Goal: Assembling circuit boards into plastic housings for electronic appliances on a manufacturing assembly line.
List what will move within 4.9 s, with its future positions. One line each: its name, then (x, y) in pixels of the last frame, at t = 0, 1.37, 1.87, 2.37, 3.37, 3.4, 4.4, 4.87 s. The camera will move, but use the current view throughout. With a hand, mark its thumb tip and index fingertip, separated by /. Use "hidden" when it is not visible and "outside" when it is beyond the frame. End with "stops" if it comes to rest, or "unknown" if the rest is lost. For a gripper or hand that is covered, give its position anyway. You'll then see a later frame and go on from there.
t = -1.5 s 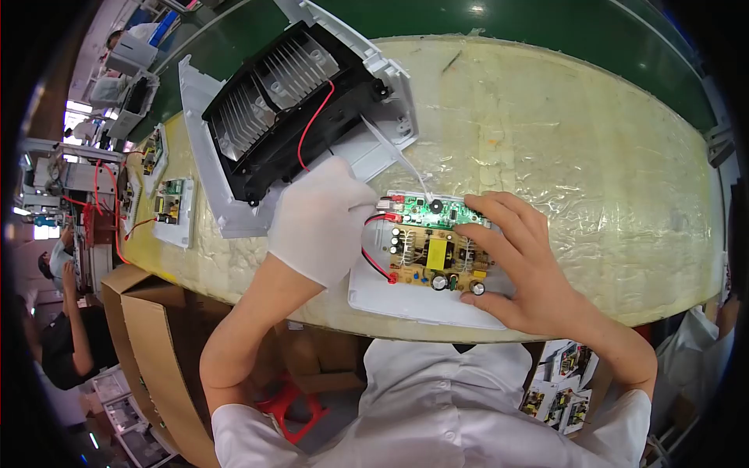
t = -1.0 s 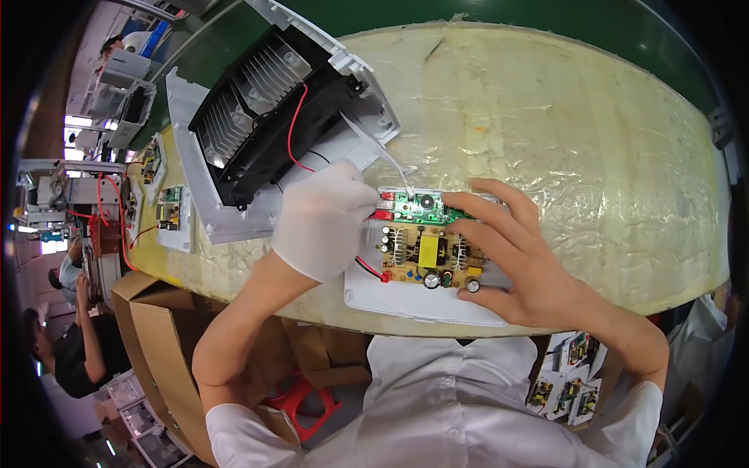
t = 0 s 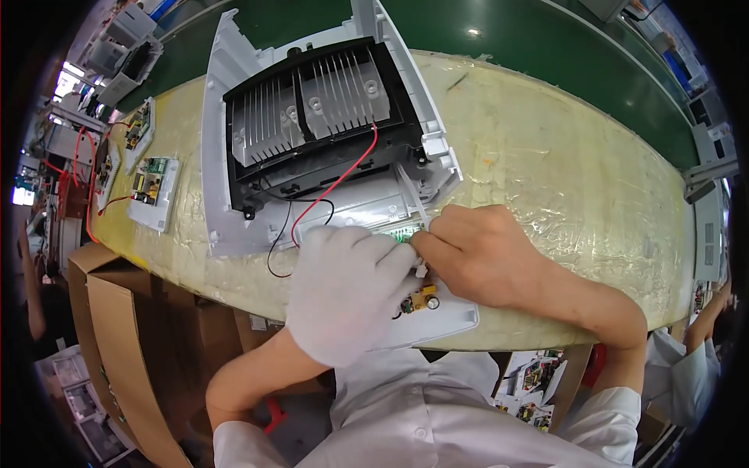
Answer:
white panel with green and yellow circuit boards: (404, 292) (400, 288) (401, 287) (390, 293) (398, 284) stops
left hand: (397, 287)/(399, 254) (373, 268)/(376, 251) (370, 265)/(377, 249) (350, 248)/(348, 236) (388, 312)/(392, 260) (389, 313)/(394, 259) (391, 332)/(401, 270) (394, 339)/(405, 272)
right hand: (435, 258)/(424, 246) (454, 241)/(439, 226) (438, 234)/(430, 226) (411, 241)/(400, 226) (457, 251)/(451, 240) (456, 251)/(452, 241) (464, 255)/(445, 232) (464, 257)/(442, 234)

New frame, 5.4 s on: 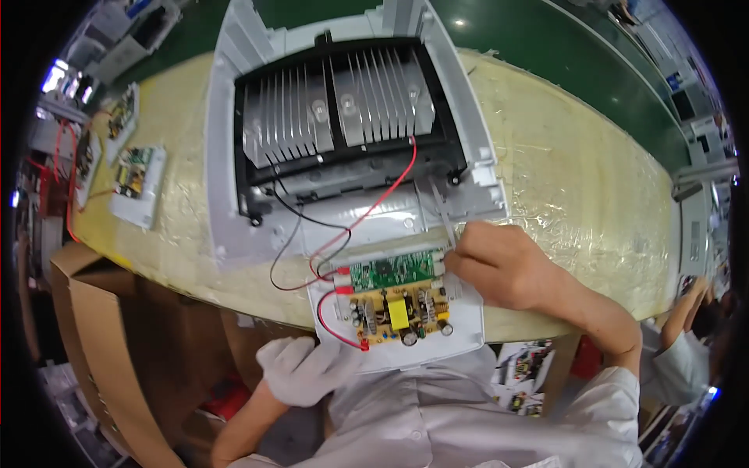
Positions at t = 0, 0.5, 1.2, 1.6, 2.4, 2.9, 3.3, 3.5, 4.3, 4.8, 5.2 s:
white appliance housing with black heatsink unit: (349, 135) (325, 148) (648, 228) stops
white panel with green and yellow circuit boards: (398, 307) (317, 53) (681, 230) hidden hidden hidden hidden hidden hidden hidden hidden
second white appliance housing with black heatsink unit: (146, 33) (146, 33) (146, 33) (146, 33) (146, 33) (146, 33) outside outside (425, 116) (371, 66) (371, 66)
second white panel with green and yellow circuit boards: (138, 184) (138, 184) (138, 184) (138, 184) (138, 184) (138, 184) (138, 184) (138, 184) (137, 181) (314, 302) (486, 298)
left hand: (343, 362)/(354, 351) outside (641, 231)/(646, 225) (402, 61)/(417, 28) (146, 40)/(141, 30) unknown
right hand: (471, 277)/(458, 259) (446, 198)/(454, 170) (692, 245)/(689, 231) (626, 316)/(646, 288) (515, 326)/(508, 302) (518, 326)/(505, 301) (539, 326)/(527, 303) (523, 324)/(537, 272) (508, 156)/(519, 135) (463, 157)/(494, 104) (473, 315)/(520, 231)

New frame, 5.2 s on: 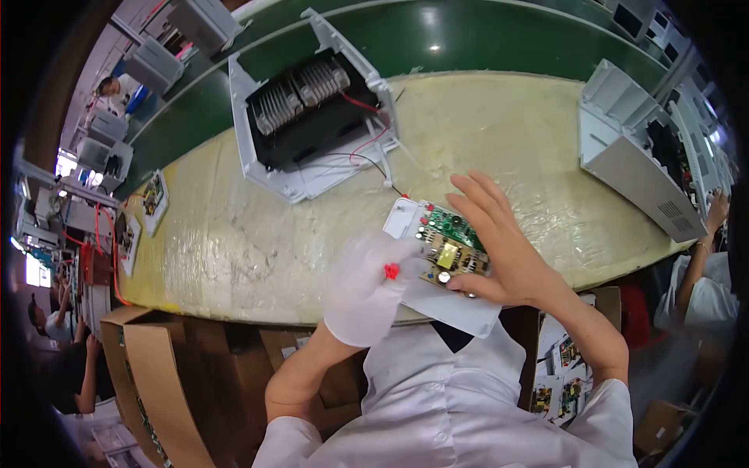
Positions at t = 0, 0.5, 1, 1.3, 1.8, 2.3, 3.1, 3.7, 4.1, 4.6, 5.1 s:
second white panel with green and yellow circuit boards: (445, 263) (434, 255) (444, 284) (451, 293) (451, 294) (454, 296) (438, 283) (434, 284) (434, 282) (434, 284) (423, 274)
left hand: (405, 270)/(413, 251) (409, 273)/(413, 259) (379, 250)/(385, 247) (393, 265)/(411, 250) (395, 262)/(408, 254) (409, 271)/(418, 261) (380, 272)/(386, 263) (335, 206)/(351, 197) (350, 253)/(350, 244) (361, 250)/(360, 242) (365, 250)/(365, 243)
right hand: (447, 285)/(455, 197) (423, 283)/(434, 258) (473, 317)/(467, 269) (482, 323)/(471, 278) (481, 322)/(471, 278) (484, 321)/(471, 277) (452, 283)/(439, 242) (444, 245)/(430, 224) (419, 244)/(411, 226) (396, 258)/(394, 244) (453, 311)/(441, 236)

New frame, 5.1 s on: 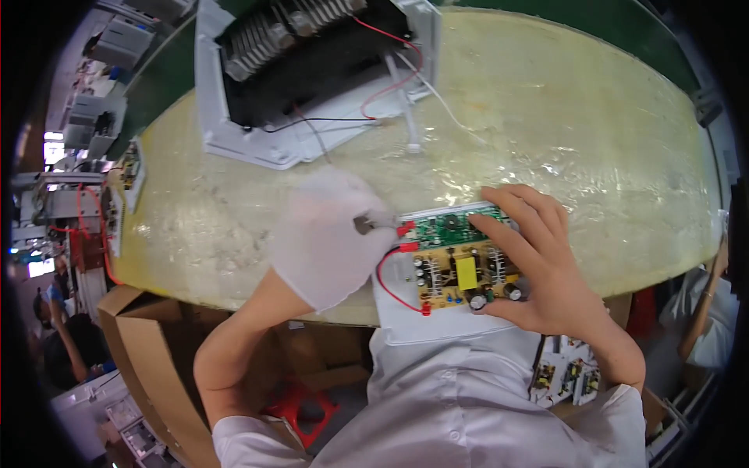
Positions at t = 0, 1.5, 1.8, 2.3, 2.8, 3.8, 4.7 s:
second white panel with green and yellow circuit boards: (456, 273) (465, 258) (465, 258) (456, 252) (451, 251) (462, 250) (436, 256)
left hand: (382, 234)/(382, 225) (415, 255)/(407, 252) (406, 250)/(401, 241) (368, 205)/(366, 208) (371, 213)/(369, 214) (440, 287)/(462, 230) (429, 213)/(433, 181)
right hand: (486, 314)/(482, 224) (455, 280)/(453, 251) (452, 264)/(453, 249) (490, 292)/(491, 221) (490, 283)/(486, 223) (505, 164)/(490, 158) (474, 189)/(472, 182)

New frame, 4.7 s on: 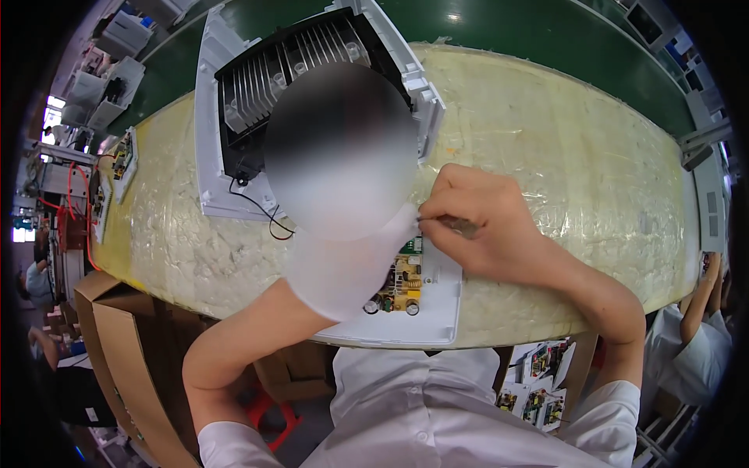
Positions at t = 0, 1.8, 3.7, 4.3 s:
left hand: (390, 246)/(395, 218) (354, 304)/(365, 265) (378, 308)/(383, 260) (380, 311)/(385, 266)
right hand: (433, 228)/(431, 222) (405, 225)/(394, 215) (451, 258)/(442, 240) (458, 256)/(436, 231)

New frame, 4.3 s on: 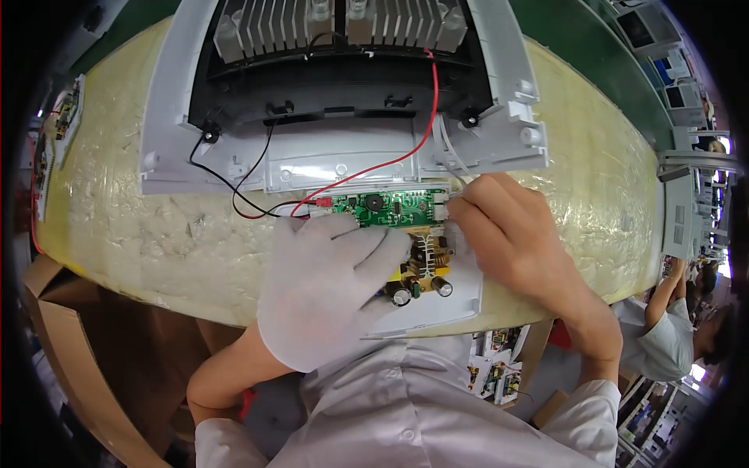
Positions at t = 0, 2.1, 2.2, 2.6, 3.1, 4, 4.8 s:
third white appliance housing with black heatsink unit: hidden hidden hidden hidden (130, 4) (126, 2) outside
left hand: (382, 296)/(397, 244) (240, 71)/(245, 34) (134, 83)/(127, 63) unknown

